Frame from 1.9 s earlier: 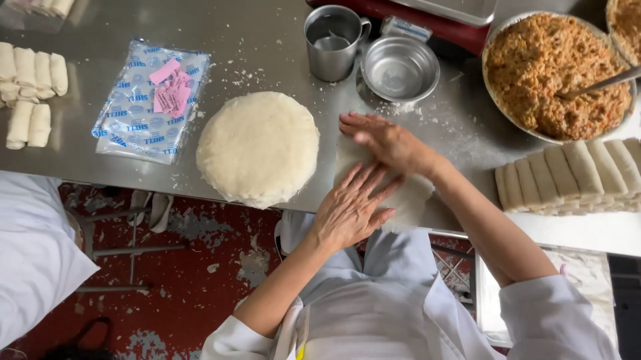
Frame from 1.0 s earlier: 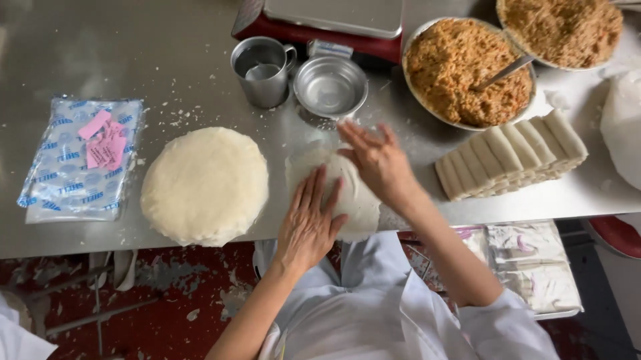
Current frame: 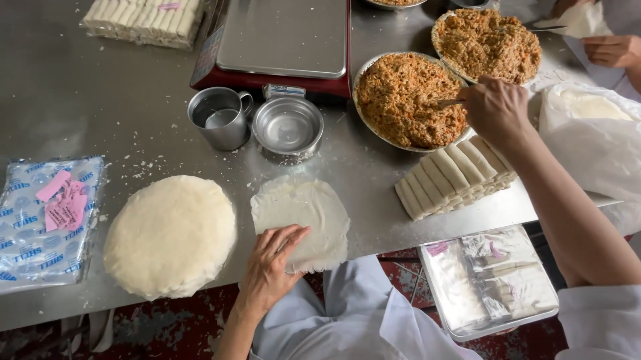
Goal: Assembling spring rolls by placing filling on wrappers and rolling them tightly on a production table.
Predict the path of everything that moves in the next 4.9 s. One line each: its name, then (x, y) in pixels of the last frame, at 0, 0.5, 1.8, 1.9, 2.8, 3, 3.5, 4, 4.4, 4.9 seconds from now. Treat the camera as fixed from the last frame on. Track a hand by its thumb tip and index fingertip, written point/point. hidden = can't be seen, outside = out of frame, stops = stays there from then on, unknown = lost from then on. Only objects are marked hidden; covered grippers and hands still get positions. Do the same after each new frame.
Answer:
thin spring roll wrapper: (301, 222) (298, 221) (297, 226) (292, 224) (290, 224) (291, 223) (293, 219) (290, 212) (288, 210) (285, 209)
metal fork: (453, 102) (451, 79) (366, 194) (335, 227) (325, 242) (325, 249) (429, 116) (421, 116) stops
dollop of orange filling: hidden (425, 75) (336, 189) (305, 227) (293, 246) (299, 246) (301, 241) hidden hidden hidden
left hand: (312, 268)/(307, 226) (312, 263)/(306, 228) (294, 271)/(264, 235) (288, 271)/(260, 232) (291, 258)/(288, 256) (296, 260)/(288, 260) (298, 262)/(297, 257) (268, 220)/(279, 208) (285, 249)/(280, 224) (261, 242)/(259, 238)
right hand: (476, 90)/(474, 105) (473, 76)/(467, 74) (387, 203)/(377, 193) (353, 235)/(344, 229) (370, 238)/(342, 240) (349, 251)/(340, 244) (456, 116)/(450, 112) (338, 176)/(329, 171) (312, 243)/(297, 223) (326, 213)/(313, 202)

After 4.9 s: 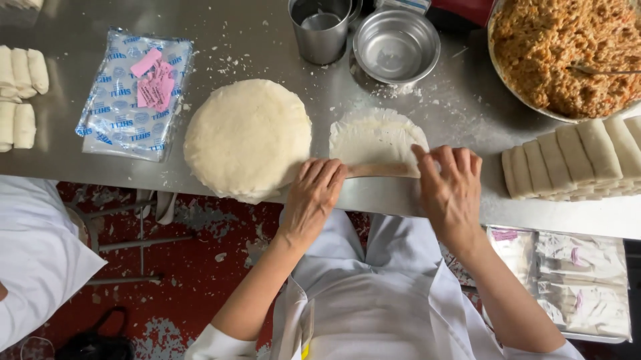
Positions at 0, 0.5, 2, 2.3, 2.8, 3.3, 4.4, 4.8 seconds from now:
thin spring roll wrapper: (379, 148) (390, 142) (375, 138) (373, 141) (365, 143) (368, 148) (378, 133) (377, 125)
left hand: (341, 177)/(341, 172) (364, 174)/(364, 175) (372, 184)/(382, 162) (372, 186)/(382, 161) (376, 187)/(382, 163) (380, 181)/(384, 161) (368, 156)/(372, 153) (365, 152)/(374, 131)
right hand: (423, 165)/(414, 149) (370, 169)/(362, 138) (393, 88)/(389, 81) (375, 91)/(381, 70) (358, 156)/(345, 125) (354, 124)/(348, 108) (390, 149)/(389, 137) (389, 152)/(383, 137)

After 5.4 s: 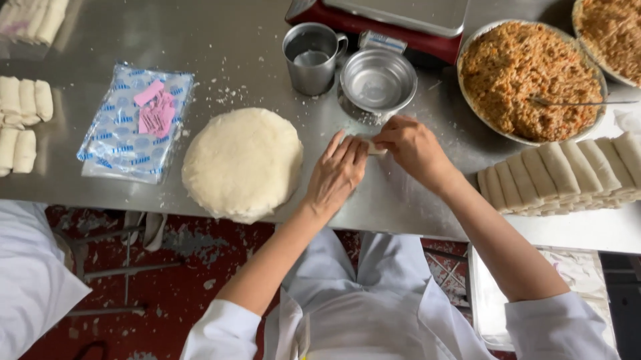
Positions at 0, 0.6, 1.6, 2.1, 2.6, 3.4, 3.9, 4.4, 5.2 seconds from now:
thin spring roll wrapper: (371, 146) (364, 166) (395, 190) (443, 209) (625, 146) hidden hidden hidden hidden
thin spring roll wrapper: hidden hidden hidden hidden hidden (219, 173) (221, 168) (227, 149) (239, 165)
left hand: (359, 154)/(366, 144) (352, 178)/(366, 162) (365, 185)/(346, 133) (433, 240)/(446, 216) (377, 217)/(383, 195) (200, 223)/(172, 207) (164, 215)/(143, 193) (240, 197)/(223, 178) (242, 221)/(232, 207)
right hand: (377, 145)/(378, 143) (367, 177)/(364, 158) (401, 191)/(394, 176) (453, 213)/(435, 203) (633, 148)/(639, 143) (234, 215)/(223, 202) (212, 216)/(215, 208) (251, 131)/(249, 140) (256, 219)/(253, 209)

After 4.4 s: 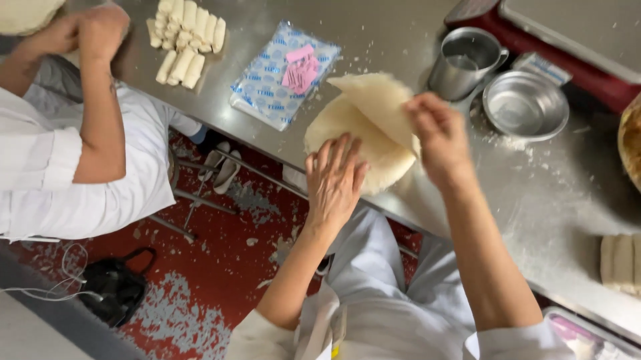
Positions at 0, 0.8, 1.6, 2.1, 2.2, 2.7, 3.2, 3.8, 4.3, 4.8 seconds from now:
thin spring roll wrapper: (381, 108) (382, 127) (403, 128) (393, 133) (393, 131) (403, 134) (409, 147) (396, 106) (521, 34) (472, 198)
left hand: (365, 157)/(358, 134) (362, 177)/(353, 163) (400, 166)/(397, 170) (392, 172)/(379, 170) (385, 163)/(378, 165) (386, 162)/(377, 163) (389, 165)/(376, 146) (368, 127)/(357, 86) (404, 141)/(394, 105) (410, 197)/(415, 182)
right hand: (411, 98)/(403, 106) (381, 179)/(382, 168) (413, 166)/(407, 162) (399, 164)/(392, 172) (391, 169)/(391, 168) (385, 174)/(395, 167) (409, 185)/(406, 158) (413, 82)/(400, 90) (557, 1)/(543, 18) (527, 218)/(491, 209)

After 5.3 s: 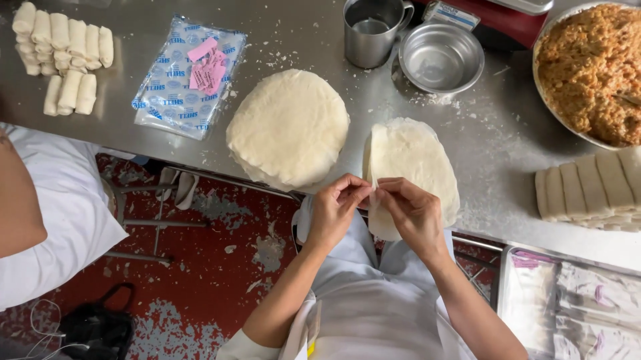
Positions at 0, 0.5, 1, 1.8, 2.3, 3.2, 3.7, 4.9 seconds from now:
thin spring roll wrapper: (412, 172) (413, 176) (313, 111) (408, 137) (404, 167) (400, 182) (402, 174) (391, 129)
thin spring roll wrapper: hidden (376, 176) (271, 135) (291, 128) (291, 128) (291, 128) (291, 128) hidden
left hand: (369, 187)/(371, 186) (382, 173)/(354, 131) (240, 116)/(229, 103) (348, 170)/(352, 148) (344, 178)/(344, 172) (337, 192)/(335, 193) (370, 179)/(363, 168) (258, 112)/(269, 127)
right hand: (377, 192)/(376, 193) (399, 211)/(408, 196) (335, 98)/(338, 121) (425, 193)/(405, 188) (365, 194)/(367, 187) (404, 182)/(400, 188) (393, 188)/(404, 171) (434, 92)/(430, 103)

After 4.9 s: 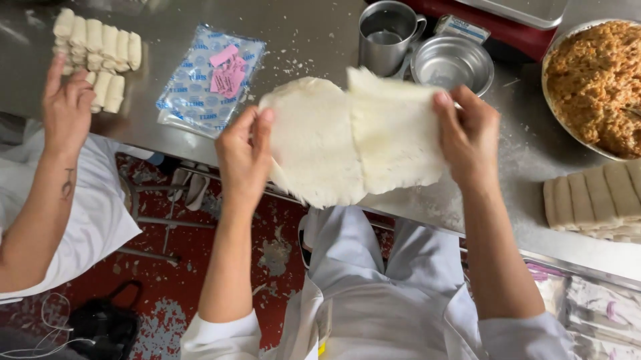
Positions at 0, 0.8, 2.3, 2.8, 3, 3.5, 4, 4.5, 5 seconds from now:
metal fork: (634, 111) (634, 111) (634, 111) (634, 111) (634, 111) (634, 111) outside outside outside
thin spring roll wrapper: (399, 132) (485, 123) (422, 180) (419, 179) (423, 181) (427, 178) (434, 176) (437, 175) (431, 177)
thin spring roll wrapper: (311, 142) (302, 132) stops
left hand: (273, 110)/(283, 125) (334, 126)/(322, 83) (422, 232)/(432, 187) (398, 211)/(435, 189) (396, 216)/(438, 192) (404, 214)/(436, 179) (413, 220)/(428, 172) (423, 218)/(438, 172) (420, 222)/(434, 174)
right hand: (442, 98)/(437, 108) (517, 84)/(491, 92) (418, 100)/(430, 79) (424, 162)/(430, 124) (393, 161)/(390, 124) (537, 110)/(548, 82) outside outside outside

